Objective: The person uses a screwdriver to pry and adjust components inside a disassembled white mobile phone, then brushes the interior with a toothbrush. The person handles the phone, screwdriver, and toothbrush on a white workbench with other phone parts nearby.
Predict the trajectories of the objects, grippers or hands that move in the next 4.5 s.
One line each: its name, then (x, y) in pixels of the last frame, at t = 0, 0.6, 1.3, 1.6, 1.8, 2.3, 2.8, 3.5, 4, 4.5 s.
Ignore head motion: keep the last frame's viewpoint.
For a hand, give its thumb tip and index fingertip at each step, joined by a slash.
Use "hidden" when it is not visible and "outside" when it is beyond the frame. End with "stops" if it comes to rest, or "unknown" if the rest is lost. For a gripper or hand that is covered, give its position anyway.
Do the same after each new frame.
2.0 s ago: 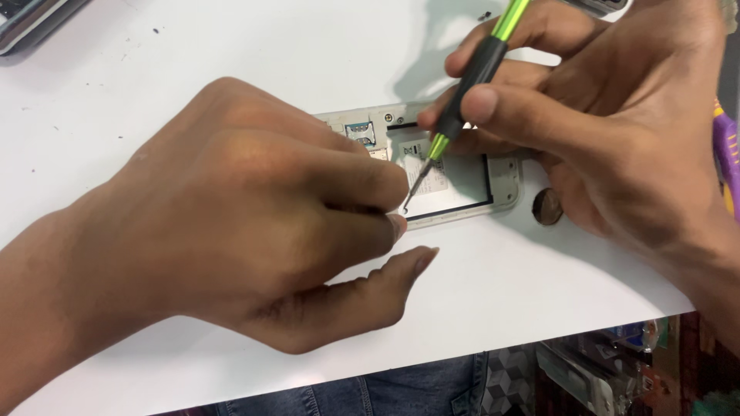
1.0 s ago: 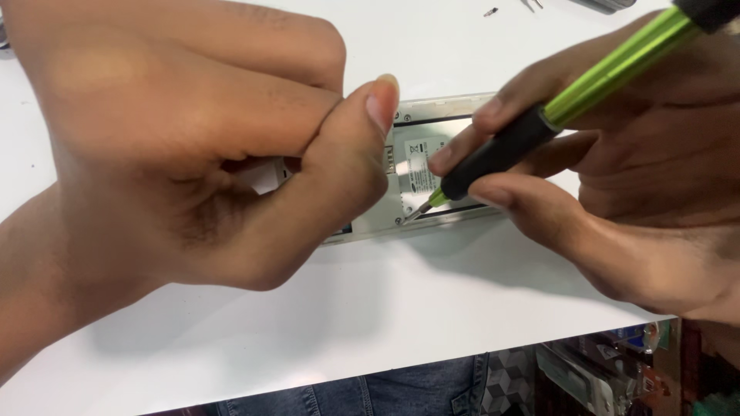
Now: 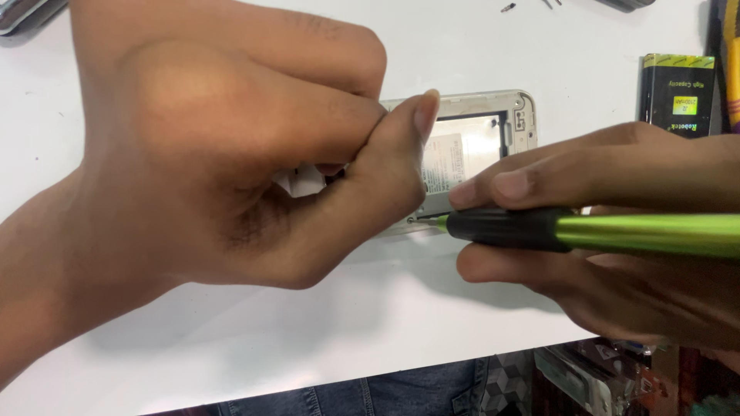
green and black screwdriver: (569, 230) (549, 201) (555, 250) (504, 288) hidden (543, 246) (594, 241) hidden (464, 266) (538, 226)
white disassembled phone: (430, 164) (435, 162) (410, 187) (442, 157) (443, 144) (442, 153) (446, 158) (437, 158) (440, 156) (427, 167)
left hand: (425, 115)/(352, 180) (427, 91)/(348, 164) (415, 107)/(426, 98) (445, 183)/(452, 116) (424, 150)/(438, 98) (454, 105)/(436, 92) (462, 114)/(438, 94) (460, 119)/(436, 88) (460, 129)/(440, 80) (453, 127)/(439, 82)
right hand: (510, 274)/(504, 198) (479, 248)/(454, 175) unknown

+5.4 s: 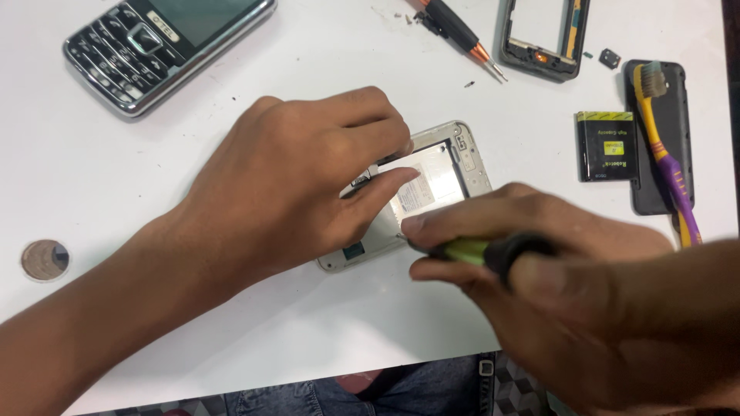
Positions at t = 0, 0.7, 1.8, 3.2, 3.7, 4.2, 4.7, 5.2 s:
green and black screwdriver: (466, 250) (457, 252) (449, 256) (589, 10) (488, 121) (478, 98) (469, 103) (447, 85)
left hand: (403, 182)/(390, 152) (396, 181)/(387, 159) (394, 173)/(381, 155) (398, 162)/(389, 148) (372, 102)/(367, 106) (426, 183)/(390, 157) (420, 192)/(389, 194) (396, 168)/(377, 182)
right hand: (558, 186)/(446, 266) (415, 270)/(361, 233) (430, 239)/(426, 241) (561, 64)/(560, 31) (486, 134)/(500, 48) (482, 113)/outside (465, 111)/(504, 1) (456, 110)/outside

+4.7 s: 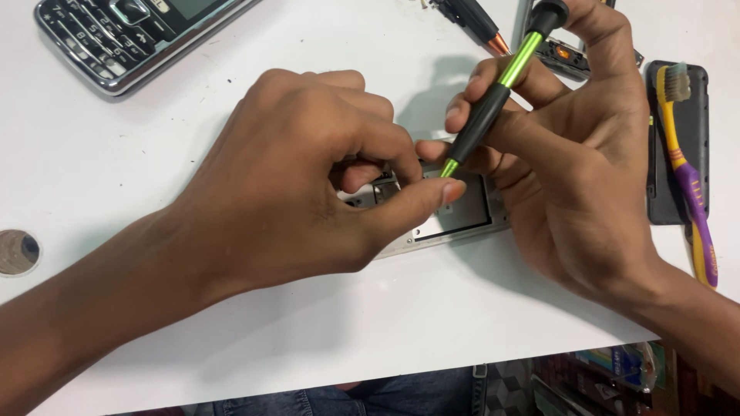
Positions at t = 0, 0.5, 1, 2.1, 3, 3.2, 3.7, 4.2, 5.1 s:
green and black screwdriver: (491, 105) (473, 84) (455, 91) (443, 98) (441, 100) (440, 99) (439, 100) (453, 100) (460, 98)
left hand: (440, 197)/(406, 197) (416, 169)/(394, 184) outside/(358, 77) outside/(351, 101) (324, 7)/(346, 108) (321, 7)/(348, 107) (322, 4)/(343, 111) (323, 5)/(345, 99) (316, 9)/(323, 104)
right hand: (488, 113)/outside (483, 111)/outside (450, 125)/outside (440, 127)/(498, 5) (439, 122)/(496, 11) (439, 122)/(494, 6) (434, 121)/(500, 3) (445, 118)/(547, 7) (453, 122)/(573, 7)

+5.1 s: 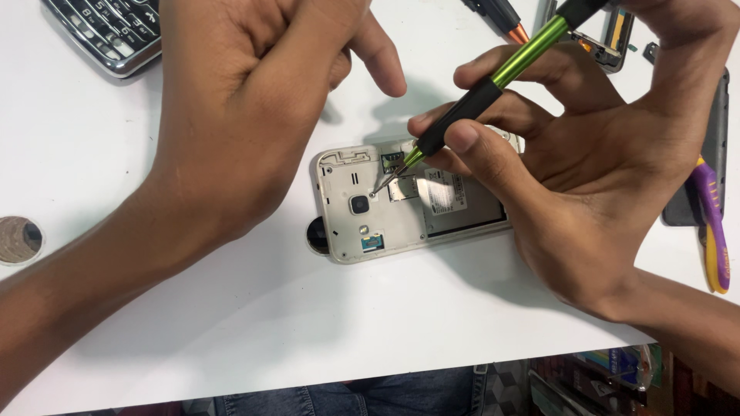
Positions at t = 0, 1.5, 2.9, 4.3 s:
green and black screwdriver: (488, 90) (412, 154) (414, 176) (438, 142)
white disassembled phone: (420, 198) (420, 198) (412, 227) (409, 216)
left hand: outside/(349, 87) outside/(374, 86) (355, 289)/(333, 135) (358, 298)/(318, 130)
right hand: (481, 116)/outside (339, 184)/(367, 96) (406, 222)/(491, 105) (385, 191)/(546, 64)

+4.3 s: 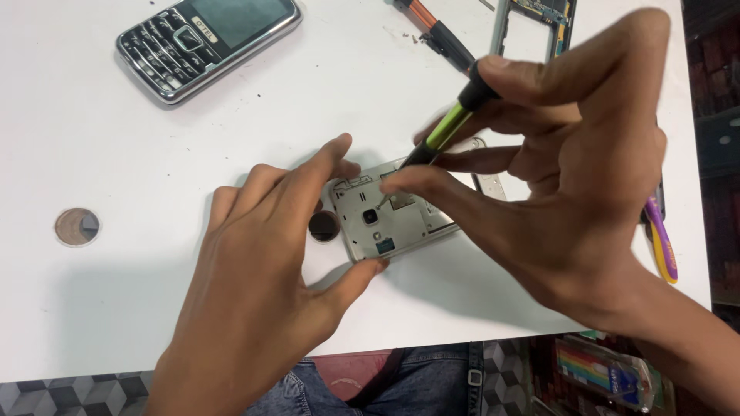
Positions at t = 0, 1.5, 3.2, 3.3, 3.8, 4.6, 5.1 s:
green and black screwdriver: (439, 136) (409, 187) (459, 178) (444, 191) (415, 181) (432, 161) hidden
white disassembled phone: (416, 205) (393, 225) (406, 197) (402, 189) (400, 216) (400, 203) (406, 188)
left hand: (377, 279)/(341, 141) (381, 276)/(337, 146) (352, 266)/(363, 167) (351, 263)/(361, 169) (356, 263)/(356, 173) (360, 260)/(353, 182) (361, 262)/(355, 175)
right hand: (401, 179)/(502, 82) (433, 216)/(442, 139) (455, 157)/(469, 130) (438, 186)/(458, 134) (441, 220)/(452, 127) (504, 121)/(541, 47) (572, 45)/outside

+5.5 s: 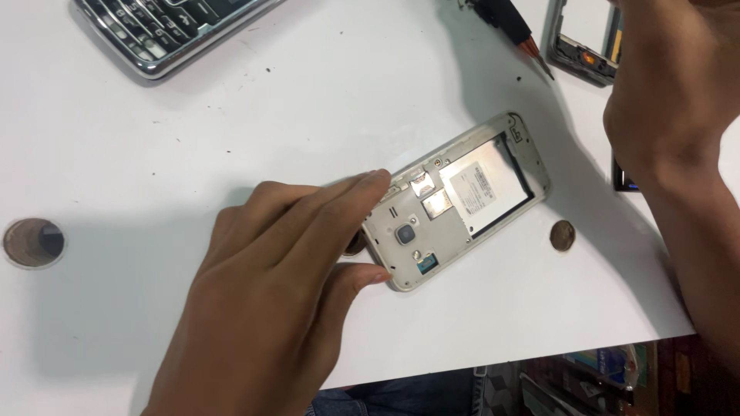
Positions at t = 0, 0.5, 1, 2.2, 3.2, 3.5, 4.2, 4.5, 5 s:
green and black screwdriver: hidden hidden (509, 31) (448, 97) (484, 104) (487, 109) (495, 102) (497, 96) (499, 105)
left hand: (386, 272)/(382, 177) (382, 271)/(379, 181) (380, 265)/(375, 176) (364, 234)/(373, 194) (363, 242)/(376, 201) (360, 250)/(381, 208) (367, 249)/(371, 214) (369, 256)/(374, 222) (367, 258)/(371, 220)
right hand: (618, 1)/outside (618, 2)/outside (544, 37)/(531, 42) (451, 101)/outside (493, 97)/(492, 102) (488, 123)/(499, 114) (490, 125)/(501, 111) (496, 121)/(501, 102) (491, 125)/(506, 85)

